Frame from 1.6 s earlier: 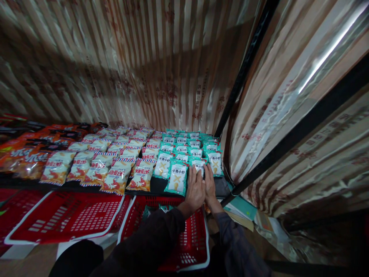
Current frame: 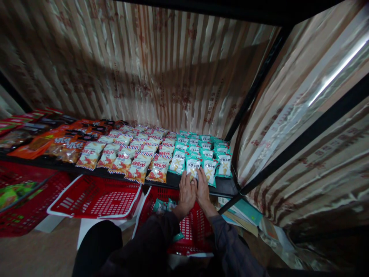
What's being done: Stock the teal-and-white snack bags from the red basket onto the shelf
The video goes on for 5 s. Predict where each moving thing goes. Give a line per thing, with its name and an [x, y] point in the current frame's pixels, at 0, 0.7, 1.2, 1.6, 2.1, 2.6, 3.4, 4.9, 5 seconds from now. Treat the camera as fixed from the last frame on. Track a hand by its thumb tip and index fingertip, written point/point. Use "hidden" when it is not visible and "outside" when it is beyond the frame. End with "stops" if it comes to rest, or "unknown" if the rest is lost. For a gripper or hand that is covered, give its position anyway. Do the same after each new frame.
right hand: [195, 179]/[196, 169] [195, 180]/[197, 168] [195, 181]/[197, 169] [195, 180]/[196, 169] [202, 179]/[207, 169] [204, 174]/[212, 163] [205, 173]/[211, 163] [199, 179]/[200, 168] [198, 180]/[200, 169]

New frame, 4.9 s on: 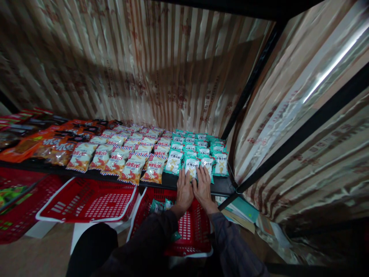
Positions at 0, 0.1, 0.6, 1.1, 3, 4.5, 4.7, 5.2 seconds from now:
teal-and-white snack bag: hidden hidden hidden hidden [181, 232] [179, 216] stops
left hand: [190, 182]/[189, 171] [190, 183]/[188, 171] [189, 185]/[187, 173] [189, 187]/[187, 174] [170, 220]/[173, 221] [169, 203]/[168, 206] [167, 202]/[167, 205] [173, 232]/[173, 225]
right hand: [195, 179]/[196, 167] [195, 180]/[196, 169] [195, 181]/[196, 170] [195, 185]/[195, 174] [181, 225]/[182, 218] [187, 221]/[185, 203] [195, 214]/[188, 202] [191, 219]/[188, 201]

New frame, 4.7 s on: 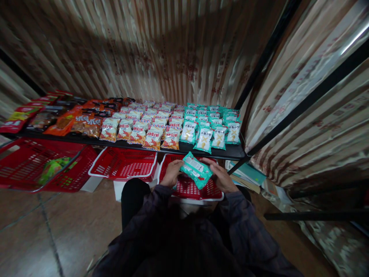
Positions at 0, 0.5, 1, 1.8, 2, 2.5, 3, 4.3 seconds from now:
teal-and-white snack bag: [196, 170] [196, 169] [197, 166] [192, 166] [190, 164] [190, 162] [190, 159] [191, 163]
left hand: [185, 161]/[184, 164] [191, 182]/[191, 178] unknown
right hand: [210, 166]/[202, 160] [207, 169]/[203, 159] [204, 158]/[203, 158] [201, 162]/[198, 161] [198, 170]/[197, 164] [198, 172]/[197, 167] [202, 168]/[202, 165] [204, 169]/[203, 170]

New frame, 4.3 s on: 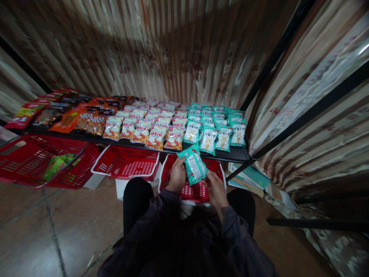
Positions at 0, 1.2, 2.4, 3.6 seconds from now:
teal-and-white snack bag: [194, 165] [195, 168] [197, 163] [200, 169]

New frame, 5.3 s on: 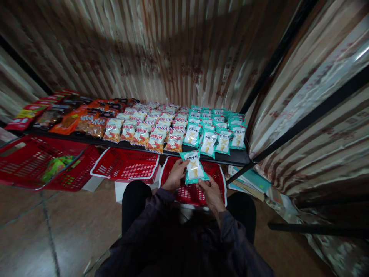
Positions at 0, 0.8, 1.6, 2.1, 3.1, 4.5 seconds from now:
teal-and-white snack bag: [194, 167] [193, 146] [192, 140] stops
right hand: [199, 179]/[201, 173] [197, 161]/[199, 152] [192, 157]/[196, 146] [192, 159]/[195, 146] [204, 154]/[208, 143] [206, 156]/[207, 145]

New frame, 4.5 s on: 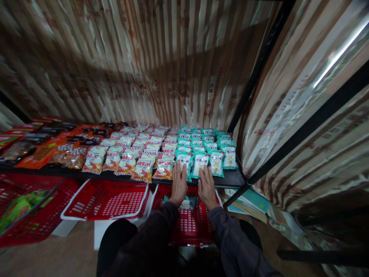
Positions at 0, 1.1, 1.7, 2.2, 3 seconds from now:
left hand: [181, 178]/[185, 164] [186, 180]/[186, 167] [188, 175]/[184, 163] stops
right hand: [200, 181]/[200, 169] [198, 193]/[196, 181] [200, 193]/[198, 182] [200, 181]/[201, 169] [198, 174]/[198, 161]

